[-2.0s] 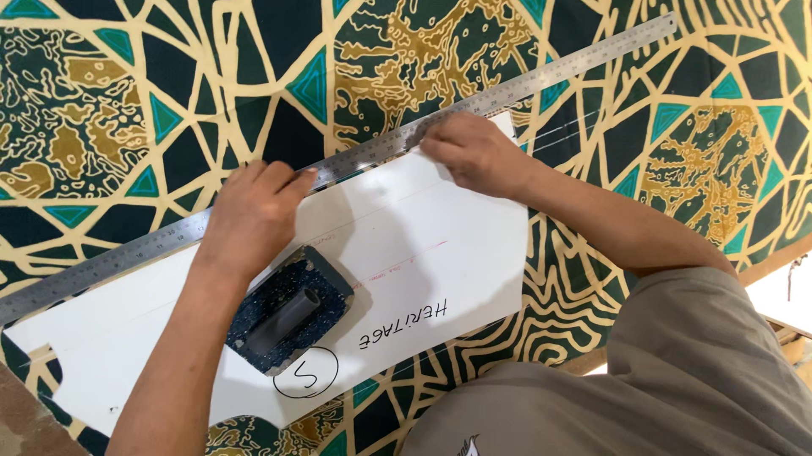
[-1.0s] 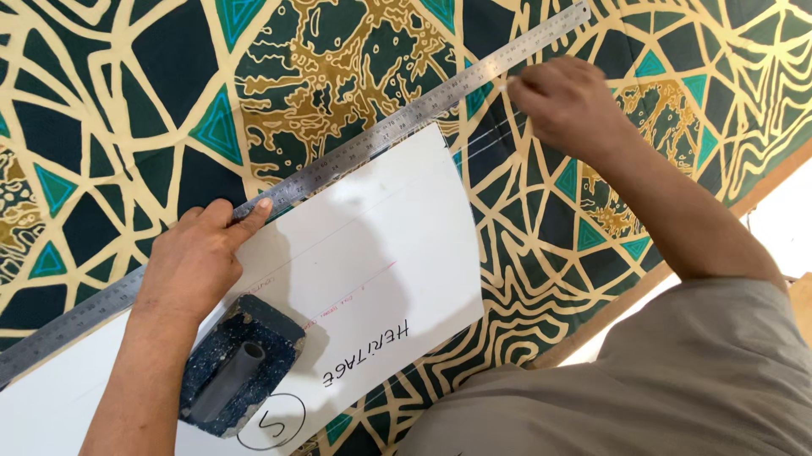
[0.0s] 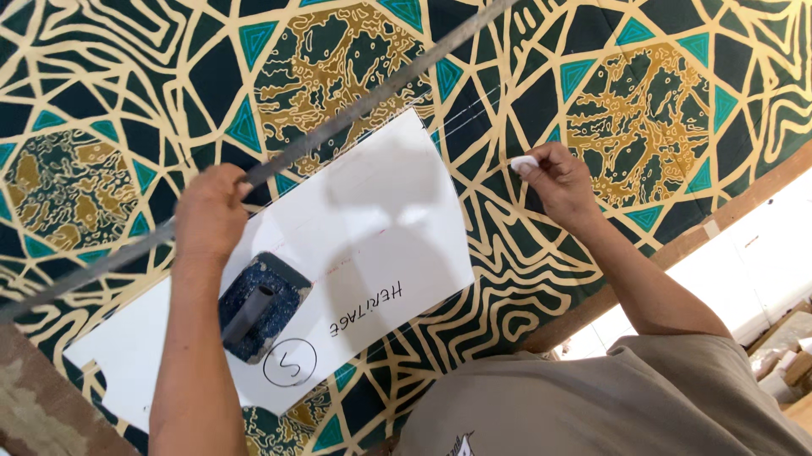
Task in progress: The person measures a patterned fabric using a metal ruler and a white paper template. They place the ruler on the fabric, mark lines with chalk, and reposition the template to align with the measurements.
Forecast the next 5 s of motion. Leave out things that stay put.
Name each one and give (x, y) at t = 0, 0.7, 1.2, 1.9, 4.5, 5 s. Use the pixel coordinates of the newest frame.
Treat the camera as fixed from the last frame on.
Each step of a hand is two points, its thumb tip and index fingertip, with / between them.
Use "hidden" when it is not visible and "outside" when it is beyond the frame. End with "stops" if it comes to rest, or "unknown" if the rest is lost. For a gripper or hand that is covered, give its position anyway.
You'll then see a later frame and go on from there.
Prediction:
long metal ruler: (260, 174) outside outside hidden outside hidden
white tailor's chalk: (523, 163) (504, 272) (431, 401) outside outside hidden
left hand: (245, 187)/(243, 180) outside outside outside outside outside
right hand: (522, 170)/(525, 166) (503, 275)/(500, 269) (426, 403)/(422, 400) outside outside outside

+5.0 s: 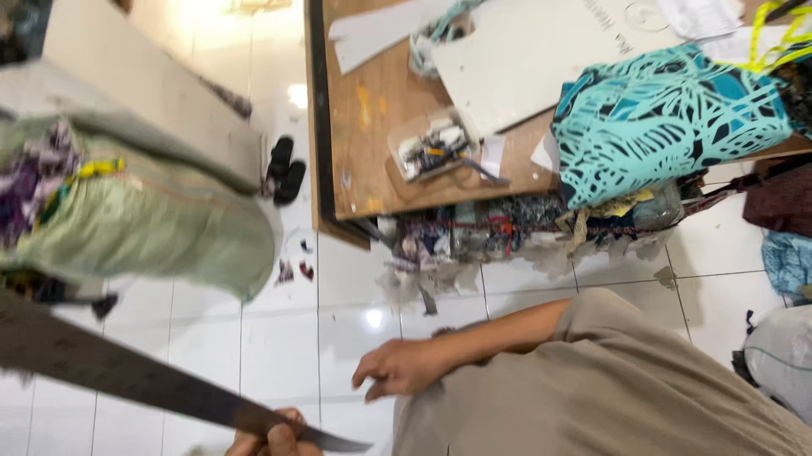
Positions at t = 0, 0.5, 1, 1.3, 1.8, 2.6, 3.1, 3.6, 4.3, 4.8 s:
long metal ruler: (114, 370) (5, 183) outside outside outside outside outside outside stops
left hand: (281, 407)/(286, 409) (146, 251)/(156, 258) (55, 48)/(61, 44) outside outside outside outside outside outside outside
right hand: (375, 401)/(361, 388) (197, 306)/(195, 289) (165, 159)/(164, 152) (186, 61)/(188, 40) outside outside outside outside outside outside

